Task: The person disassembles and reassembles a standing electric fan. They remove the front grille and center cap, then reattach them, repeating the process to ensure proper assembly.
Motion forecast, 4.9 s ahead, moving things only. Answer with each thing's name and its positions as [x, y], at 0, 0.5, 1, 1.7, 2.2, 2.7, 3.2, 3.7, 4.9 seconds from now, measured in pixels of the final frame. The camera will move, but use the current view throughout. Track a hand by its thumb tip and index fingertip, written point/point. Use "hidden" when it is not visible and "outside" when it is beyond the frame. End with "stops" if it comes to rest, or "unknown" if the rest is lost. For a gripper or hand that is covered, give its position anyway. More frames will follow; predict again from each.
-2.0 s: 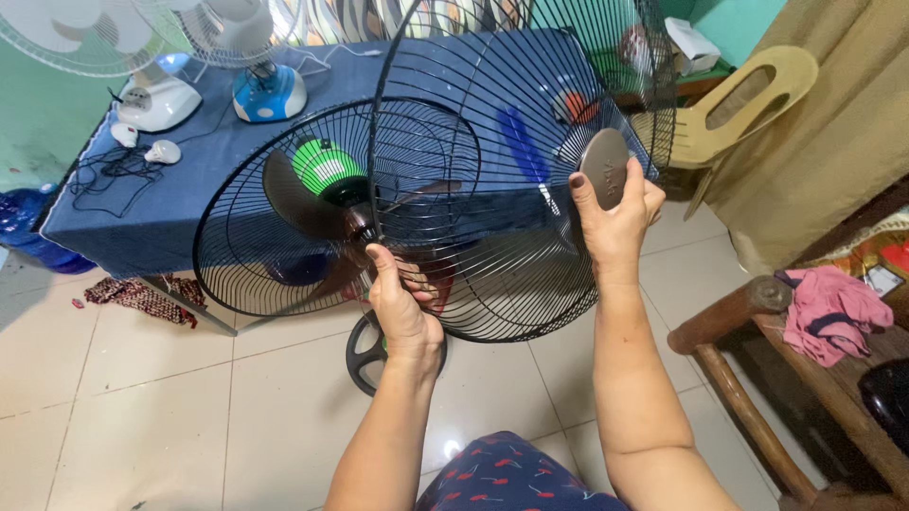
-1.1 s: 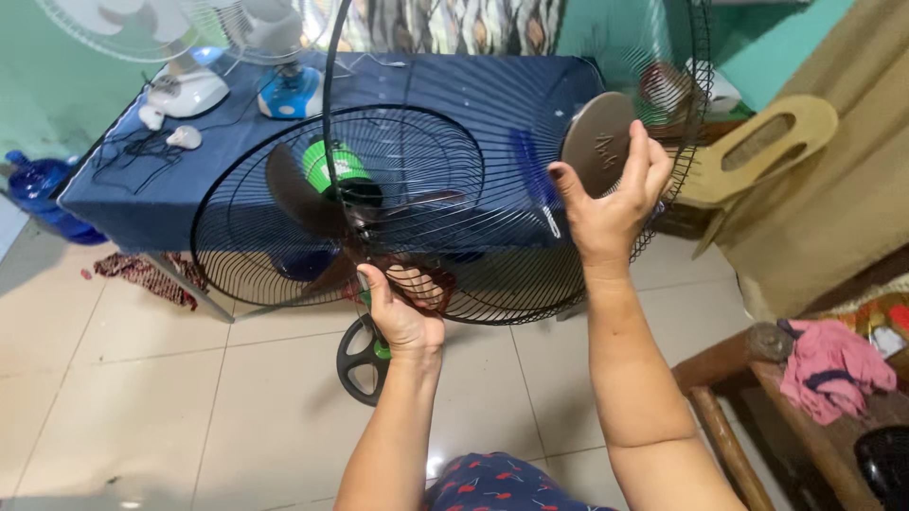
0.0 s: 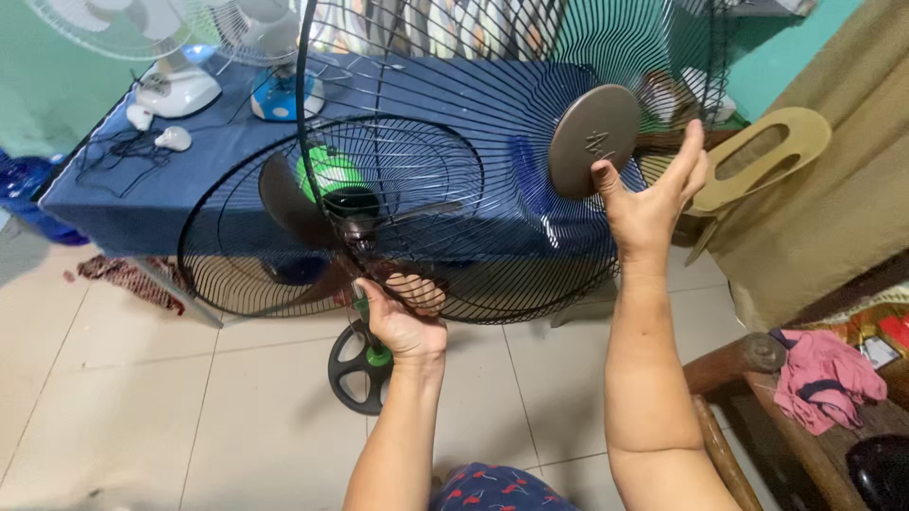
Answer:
black wire front fan grille with brown center cap: [533, 128] [553, 138] [604, 151] [620, 104] [556, 105] [492, 128] [486, 140] stops
left hand: [350, 277]/[395, 290] [380, 244]/[418, 260] [452, 215]/[483, 238] [505, 181]/[528, 199] [476, 189]/[504, 197] [458, 217]/[484, 214] [472, 222]/[492, 218] [506, 129]/[484, 116] [493, 135]/[474, 126]
right hand: [592, 169]/[700, 125] [626, 173]/[698, 161] [663, 172]/[729, 168] [651, 107]/[669, 83] [575, 95]/[583, 74] [497, 113]/[494, 99] [492, 126]/[484, 115] stops

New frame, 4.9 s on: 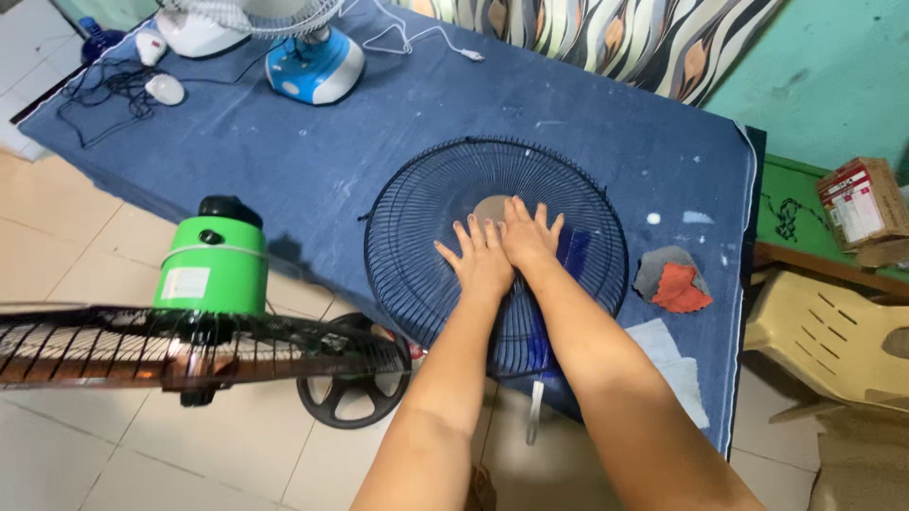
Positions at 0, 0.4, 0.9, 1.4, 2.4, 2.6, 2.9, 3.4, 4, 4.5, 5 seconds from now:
black wire front fan grille with brown center cap: [496, 244] [496, 249] [502, 258] [502, 249] [542, 206] [568, 156] [570, 91] [391, 81] outside outside [56, 330]
left hand: [501, 247]/[484, 218] [500, 249]/[481, 224] [486, 281]/[439, 263] [425, 312]/[392, 337] [417, 310]/[451, 326] [407, 298]/[447, 314] [343, 328]/[413, 331] [99, 457]/[202, 414] outside outside outside
right hand: [500, 225]/[510, 198] [501, 235]/[510, 207] [519, 260]/[532, 234] [578, 311]/[616, 309] [659, 311]/[638, 319] [690, 291]/[658, 312] [667, 239]/[665, 266] [624, 210]/[609, 254] [541, 380]/[473, 431] [437, 437]/[389, 472] [410, 464]/[375, 481]

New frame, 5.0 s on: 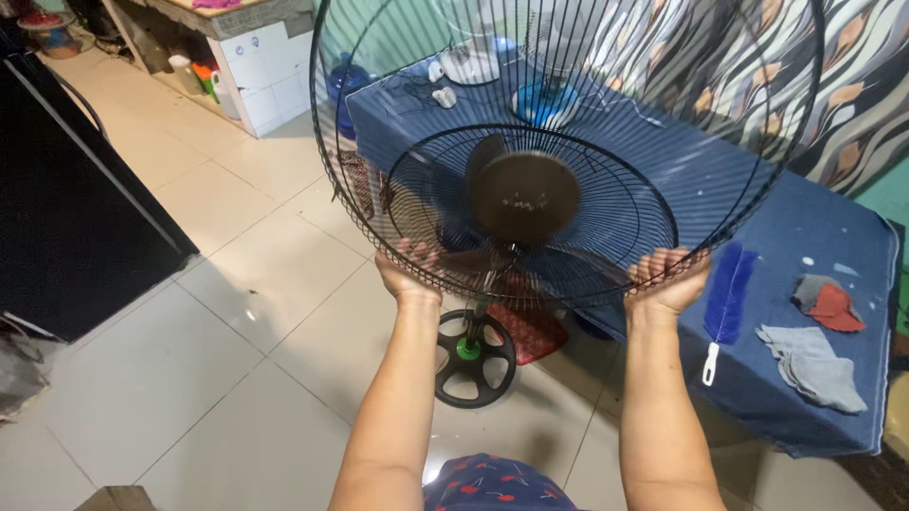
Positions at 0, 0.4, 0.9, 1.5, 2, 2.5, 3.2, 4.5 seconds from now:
black wire front fan grille with brown center cap: [547, 142] [541, 177] [538, 192] [512, 187] [501, 180] [519, 185] [526, 168] [533, 170]
left hand: [380, 253]/[407, 245] [348, 259]/[378, 246] [347, 248]/[372, 240] [355, 251]/[368, 248] [349, 265]/[365, 261] [356, 241]/[366, 241] [354, 236]/[379, 234] [353, 220]/[376, 227]
right hand: [715, 250]/[677, 269] [683, 275]/[654, 292] [674, 282]/[652, 303] [705, 254]/[668, 253] [710, 223]/[684, 227] [729, 217]/[695, 223] [736, 199]/[704, 208] [729, 239]/[704, 240]

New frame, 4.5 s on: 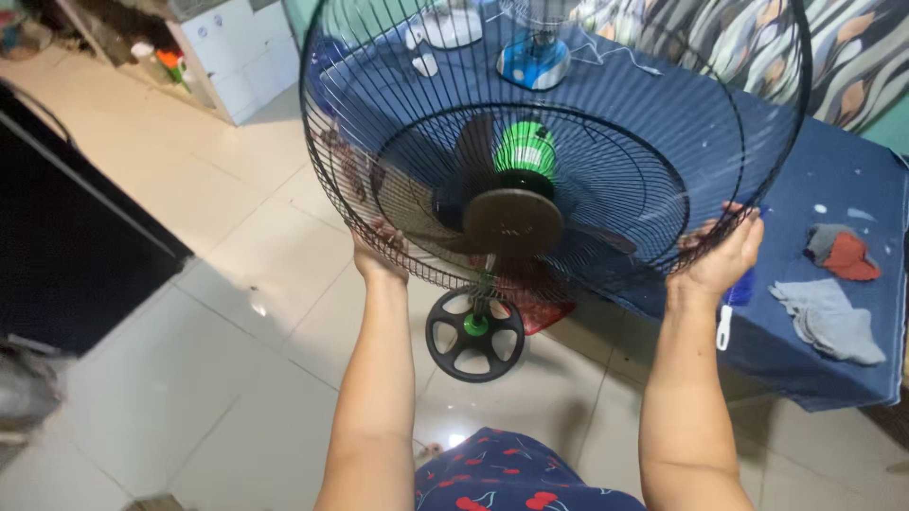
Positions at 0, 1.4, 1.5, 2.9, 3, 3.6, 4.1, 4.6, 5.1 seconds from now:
black wire front fan grille with brown center cap: [540, 149] [529, 193] [529, 193] [518, 211] [520, 216] [522, 212] stops
left hand: [350, 217]/[375, 223] [369, 218]/[390, 208] [371, 218]/[391, 206] [373, 219]/[389, 210] [373, 219]/[389, 210] [380, 221]/[391, 212] stops
right hand: [759, 212]/[731, 214] [674, 265]/[666, 262] [672, 265]/[665, 262] [643, 265]/[635, 253] [641, 266]/[632, 255] [646, 264]/[630, 246] stops

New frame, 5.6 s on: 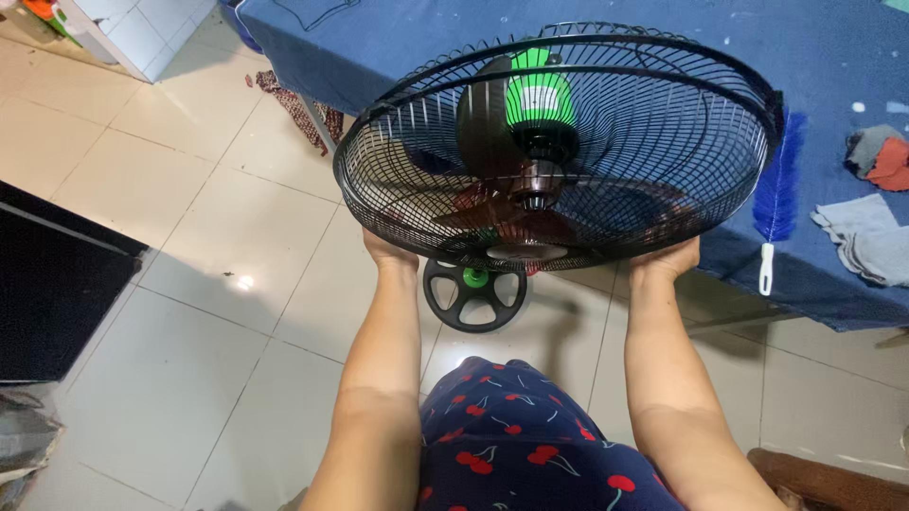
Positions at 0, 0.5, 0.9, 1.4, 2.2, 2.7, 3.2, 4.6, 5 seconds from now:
right hand: [691, 221]/[677, 205] [693, 218]/[683, 205] [695, 215]/[686, 203] [701, 212]/[691, 208] [695, 223]/[678, 205] [695, 218]/[680, 200] [696, 212]/[686, 200] [742, 205]/[690, 181] [739, 203]/[694, 178]

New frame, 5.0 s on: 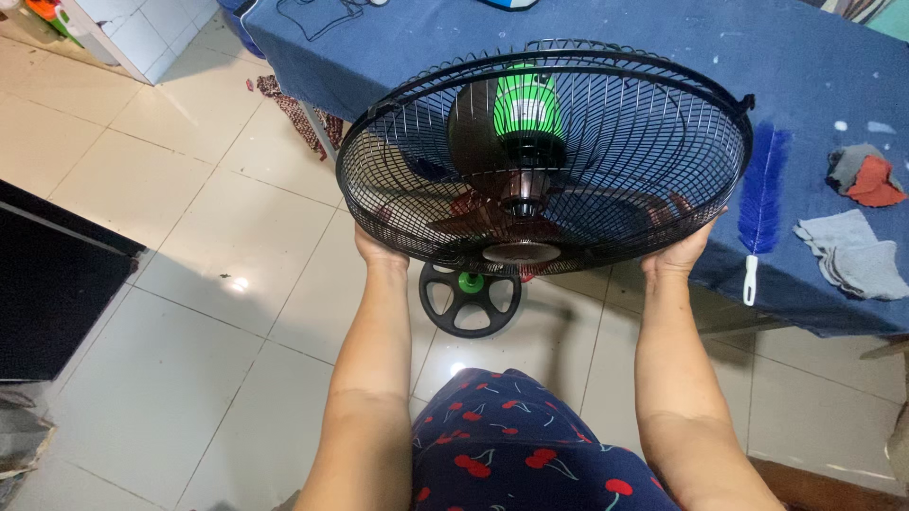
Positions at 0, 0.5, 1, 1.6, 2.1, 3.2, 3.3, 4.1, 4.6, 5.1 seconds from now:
black wire front fan grille with brown center cap: [540, 176] [537, 177] [536, 177] [534, 178] [538, 179] [534, 174] [534, 175] [537, 217] [577, 218] [653, 224]
left hand: [362, 203]/[378, 186] [362, 206]/[377, 188] [362, 207]/[377, 191] [362, 208]/[376, 191] [361, 211]/[378, 195] [361, 207]/[376, 188] [360, 207]/[376, 189] [364, 230]/[378, 211] [368, 232]/[381, 233] [372, 217]/[406, 227]
right hand: [726, 211]/[683, 187] [723, 211]/[681, 184] [722, 209]/[680, 186] [713, 207]/[679, 187] [692, 209]/[675, 200] [720, 200]/[686, 182] [720, 203]/[681, 187] [704, 243]/[669, 228] [757, 273]/[717, 264] [835, 316]/[778, 331]

